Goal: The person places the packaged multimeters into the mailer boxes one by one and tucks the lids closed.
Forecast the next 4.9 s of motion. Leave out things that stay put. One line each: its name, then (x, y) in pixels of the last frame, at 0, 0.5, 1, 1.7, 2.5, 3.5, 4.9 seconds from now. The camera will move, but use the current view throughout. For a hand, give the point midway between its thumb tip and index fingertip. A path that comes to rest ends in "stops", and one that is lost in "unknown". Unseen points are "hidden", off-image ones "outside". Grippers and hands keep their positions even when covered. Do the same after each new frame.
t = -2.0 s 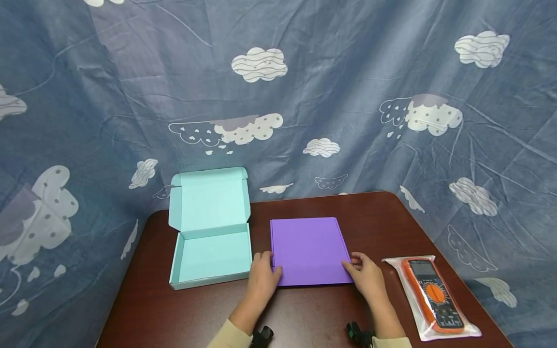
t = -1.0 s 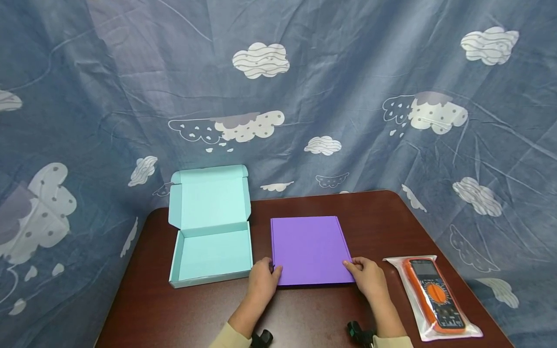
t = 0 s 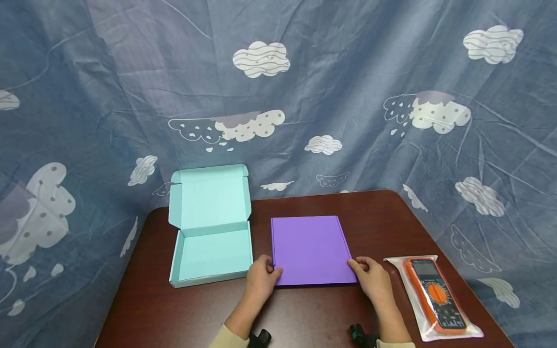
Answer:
purple mailer box: (310, 249) (310, 250) (310, 249) (310, 247) (310, 244) (313, 239) (320, 217)
left hand: (287, 268) (290, 266) (288, 270) (288, 270) (288, 270) (294, 264) (306, 241)
right hand: (367, 263) (361, 264) (360, 266) (359, 265) (358, 264) (359, 255) (359, 233)

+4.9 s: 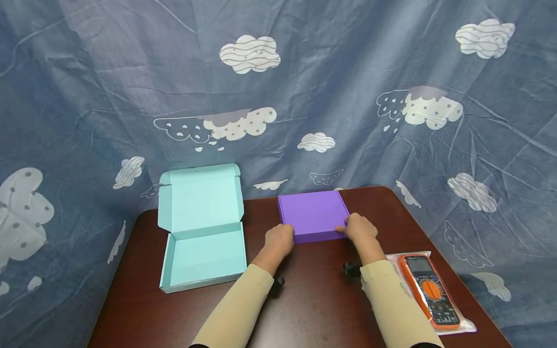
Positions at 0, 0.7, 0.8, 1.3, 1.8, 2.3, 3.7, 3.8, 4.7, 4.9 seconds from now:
left hand: (301, 241) (301, 241) (301, 241) (300, 240) (300, 240) (301, 237) (236, 239) (228, 240) (169, 254) (172, 254)
right hand: (353, 231) (383, 238) (395, 243) (430, 278) (427, 278) (429, 277) (434, 277) stops

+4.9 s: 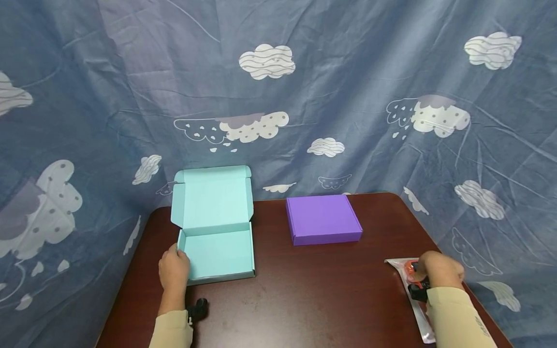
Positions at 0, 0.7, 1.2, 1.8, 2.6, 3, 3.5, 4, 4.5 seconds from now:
light teal mailer box: (216, 235) (231, 241) (244, 242) (253, 245) stops
left hand: (184, 250) (202, 256) (216, 260) (224, 263) stops

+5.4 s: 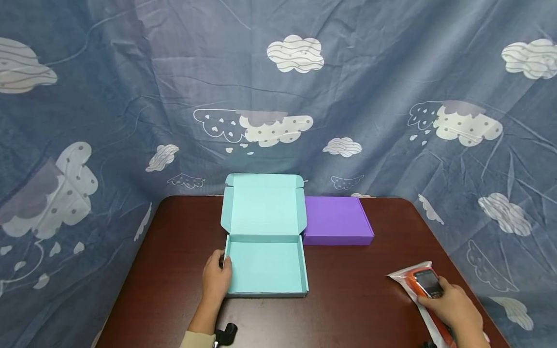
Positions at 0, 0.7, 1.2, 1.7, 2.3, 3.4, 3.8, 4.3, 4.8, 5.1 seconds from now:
orange multimeter in plastic bag: (440, 307) (427, 305) (417, 300) (404, 293) (387, 286) (347, 275) (326, 266) (297, 260) (277, 260) (272, 260)
right hand: (443, 292) (428, 288) (417, 287) (401, 282) (381, 275) (341, 266) (321, 261) (293, 258) (274, 258) (268, 260)

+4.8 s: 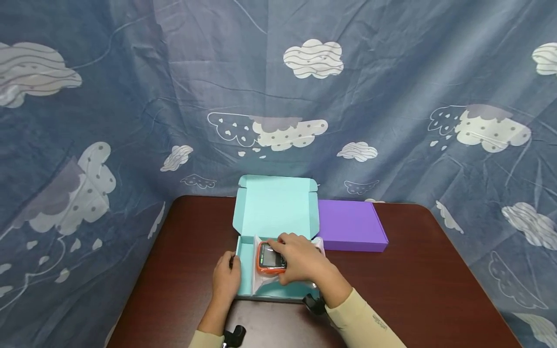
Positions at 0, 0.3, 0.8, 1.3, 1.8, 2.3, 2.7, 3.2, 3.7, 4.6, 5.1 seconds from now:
orange multimeter in plastic bag: (288, 264) (283, 264) (279, 263) (275, 264) (272, 264) (275, 266) (276, 268) (280, 271) (284, 277) stops
left hand: (246, 258) (246, 258) (246, 258) (246, 258) (247, 257) (247, 258) (247, 258) (245, 253) (239, 208) (257, 205) (249, 211)
right hand: (285, 262) (279, 263) (275, 263) (271, 266) (268, 265) (271, 267) (273, 267) (288, 252) (341, 212) (320, 221) (328, 227)

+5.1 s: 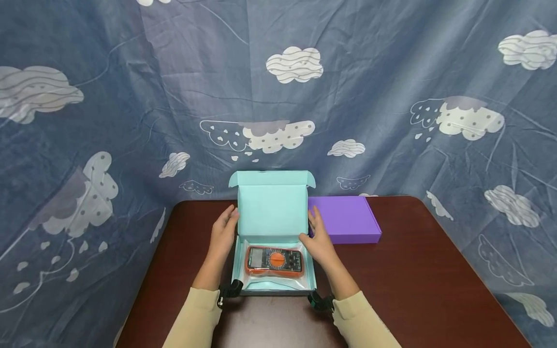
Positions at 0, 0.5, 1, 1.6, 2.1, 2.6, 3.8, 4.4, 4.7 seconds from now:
light teal mailer box: (273, 238) (273, 241) (273, 252) (274, 261) (274, 265) (274, 267) stops
left hand: (244, 210) (241, 223) (234, 237) (232, 249) (239, 257) (245, 265) (245, 272) (243, 288) (244, 294)
right hand: (320, 221) (328, 229) (333, 237) (330, 243) (327, 250) (321, 257) (320, 267) (323, 280) (324, 285)

